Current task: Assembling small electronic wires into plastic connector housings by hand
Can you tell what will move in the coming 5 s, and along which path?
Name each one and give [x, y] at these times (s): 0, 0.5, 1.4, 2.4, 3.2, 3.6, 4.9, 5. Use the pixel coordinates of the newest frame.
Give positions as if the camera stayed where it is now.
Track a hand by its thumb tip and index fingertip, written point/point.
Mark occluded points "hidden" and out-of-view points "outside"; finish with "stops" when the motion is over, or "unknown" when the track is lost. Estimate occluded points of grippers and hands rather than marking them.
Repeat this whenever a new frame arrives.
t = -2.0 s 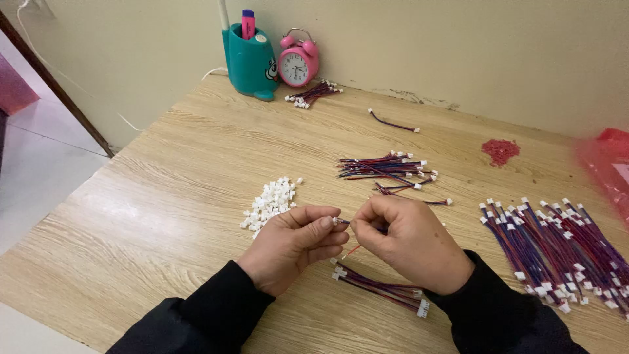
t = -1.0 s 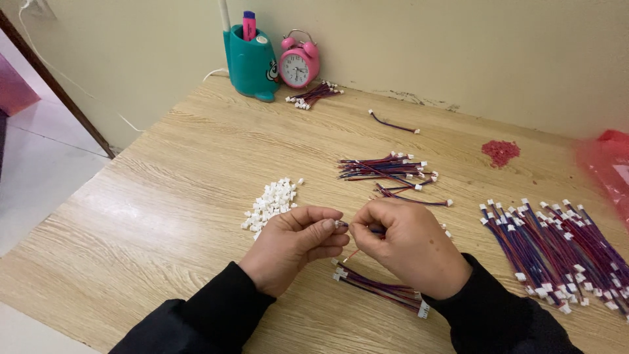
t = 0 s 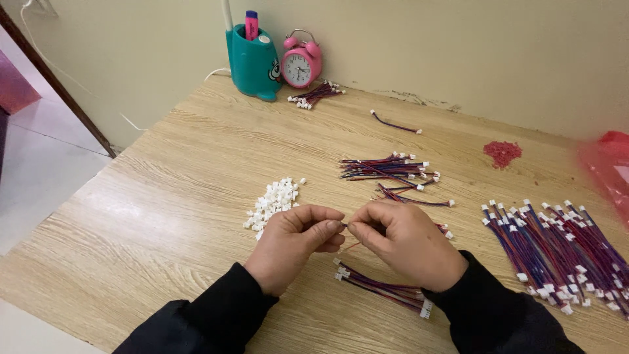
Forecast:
red and blue wire set with white connector: [374, 231] [369, 227] [372, 224] [347, 218] [378, 248] [390, 266] hidden hidden
red and blue wire set with white connector: hidden hidden hidden hidden hidden hidden [368, 189] [355, 210]
small white connector housing: [342, 223] [341, 220] [330, 214] [334, 218] [343, 253] [348, 274] hidden hidden
left hand: [336, 225]/[342, 218] [336, 222]/[338, 219] [326, 213]/[325, 214] [328, 218]/[330, 206] [344, 241]/[349, 234] [364, 286]/[376, 269] [342, 223]/[342, 194] [348, 228]/[345, 193]
right hand: [352, 227]/[353, 232] [350, 221]/[355, 229] [344, 226]/[339, 225] [354, 224]/[357, 228] [416, 200]/[420, 201] [421, 236]/[433, 230] [393, 204]/[393, 181] [374, 223]/[372, 191]

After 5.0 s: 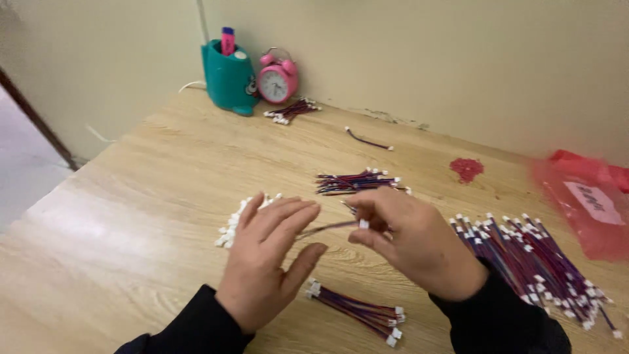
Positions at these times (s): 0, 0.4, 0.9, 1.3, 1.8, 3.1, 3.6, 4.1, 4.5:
red and blue wire set with white connector: [329, 226] [332, 246] [319, 243] [297, 260] [326, 231] [323, 236] [321, 233] [320, 234] [326, 240]
left hand: [323, 244]/[319, 210] [329, 254]/[333, 250] [333, 261]/[327, 235] [328, 254]/[329, 254] [308, 237]/[309, 245] [308, 236]/[314, 240] [308, 231]/[310, 242] [307, 232]/[312, 241] [306, 241]/[312, 240]
right hand: [348, 239]/[346, 207] [328, 257]/[328, 238] [340, 250]/[339, 244] [333, 263]/[332, 247] [342, 225]/[346, 232] [335, 238]/[342, 251] [328, 238]/[333, 245] [329, 239]/[334, 243] [331, 238]/[329, 232]

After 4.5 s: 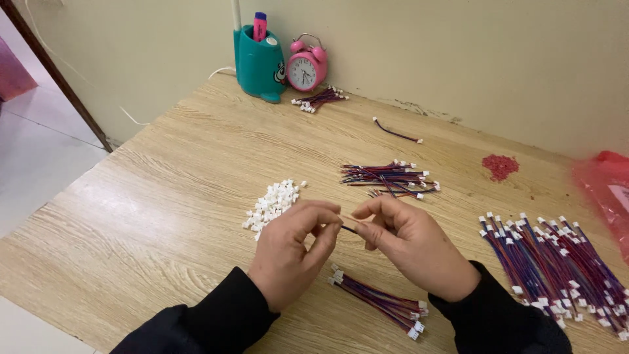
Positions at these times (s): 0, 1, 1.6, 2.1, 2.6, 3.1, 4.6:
red and blue wire set with white connector: [352, 228] [381, 231] [385, 230] [386, 234] [385, 232] [381, 232] [380, 236]
left hand: [333, 227]/[339, 227] [307, 217]/[301, 220] [332, 224]/[334, 216] [333, 229]/[335, 221] [336, 231]/[341, 227] [339, 229]/[338, 233] [339, 229]/[339, 236]
right hand: [357, 226]/[354, 221] [356, 229]/[352, 233] [356, 229]/[360, 240] [355, 232]/[362, 243] stops

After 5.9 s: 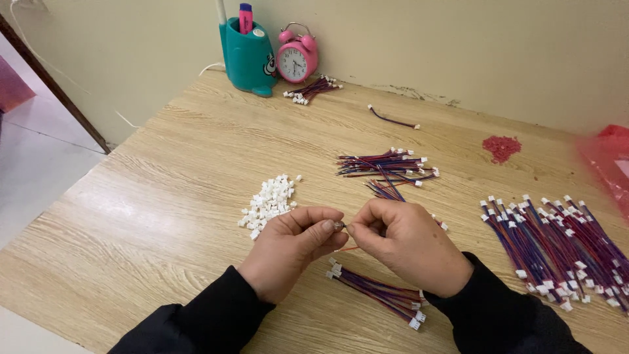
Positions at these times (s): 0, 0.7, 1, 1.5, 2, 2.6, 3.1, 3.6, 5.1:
red and blue wire set with white connector: [379, 229] [375, 230] [373, 232] [366, 227] [366, 228] [361, 231] [375, 247] [380, 268] [380, 268]
small white connector housing: [337, 225] [330, 220] [327, 218] [330, 222] [330, 223] [332, 224] [336, 239] [339, 255] [339, 255]
left hand: [330, 227]/[336, 217] [334, 229]/[338, 223] [323, 220]/[326, 215] [325, 223]/[328, 216] [325, 223]/[328, 217] [328, 227]/[328, 220] [337, 241]/[342, 236] [336, 244]/[344, 243] [355, 216]/[356, 233]
right hand: [350, 229]/[358, 240] [343, 229]/[346, 239] [340, 234]/[335, 236] [353, 228]/[358, 234] [350, 227]/[357, 233] [346, 228]/[350, 235] [430, 205]/[430, 204] [420, 222]/[425, 220] [365, 214]/[360, 207]

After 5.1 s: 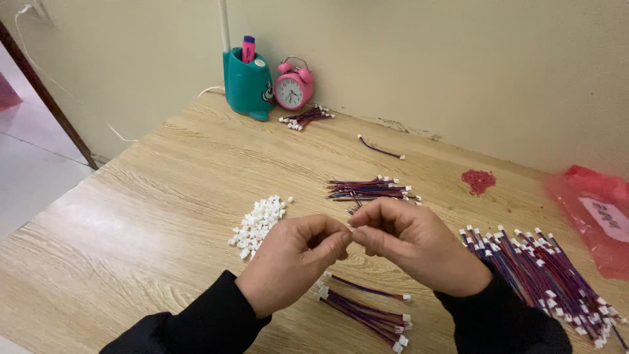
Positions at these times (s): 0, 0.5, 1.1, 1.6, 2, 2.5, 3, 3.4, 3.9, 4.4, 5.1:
red and blue wire set with white connector: [351, 230] [353, 233] [338, 236] [337, 239] [370, 235] [367, 237] [370, 237] [371, 237] [374, 235] [373, 240] [371, 246]
small white connector housing: hidden hidden hidden hidden hidden hidden hidden hidden hidden [322, 229] [331, 243]
left hand: [347, 236]/[347, 253] [323, 240]/[322, 249] [324, 237]/[329, 242] [323, 238]/[325, 241] [296, 215]/[305, 213] [298, 204]/[294, 204] [275, 180]/[275, 177] [285, 214]/[285, 219] [331, 257]/[330, 244] [319, 235]/[318, 226] [325, 248]/[327, 243]
right hand: [356, 235]/[351, 228] [361, 228]/[359, 213] [344, 237]/[348, 247] [343, 241]/[340, 246] [347, 234]/[344, 238] [347, 241]/[343, 245] [349, 239]/[345, 243] [349, 239]/[346, 242] [351, 238]/[348, 243] [351, 243]/[348, 247] [345, 245]/[352, 255]

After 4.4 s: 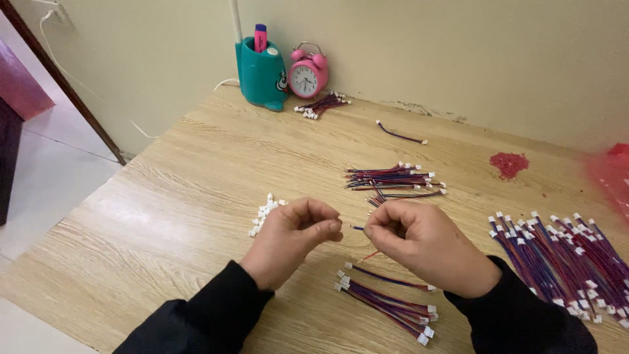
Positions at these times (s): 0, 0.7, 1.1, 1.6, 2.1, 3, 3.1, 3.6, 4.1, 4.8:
red and blue wire set with white connector: [393, 230] [391, 235] [387, 237] [387, 236] [389, 234] [387, 236] [387, 237] [386, 241] stops
small white connector housing: [340, 219] [350, 233] [346, 232] [350, 235] [348, 232] [346, 237] stops
left hand: [337, 225]/[336, 216] [344, 239]/[346, 233] [344, 237]/[344, 236] [344, 236]/[348, 237] [338, 233]/[342, 230] [339, 239]/[344, 229] [340, 239]/[345, 230] [341, 239]/[343, 227] stops
right hand: [370, 233]/[367, 237] [364, 235]/[371, 245] [360, 236]/[366, 249] [362, 237]/[369, 248] [363, 234]/[370, 245] [364, 236]/[375, 252] [364, 237]/[373, 251] [366, 241]/[373, 253] [370, 247]/[374, 254] [366, 244]/[368, 249]

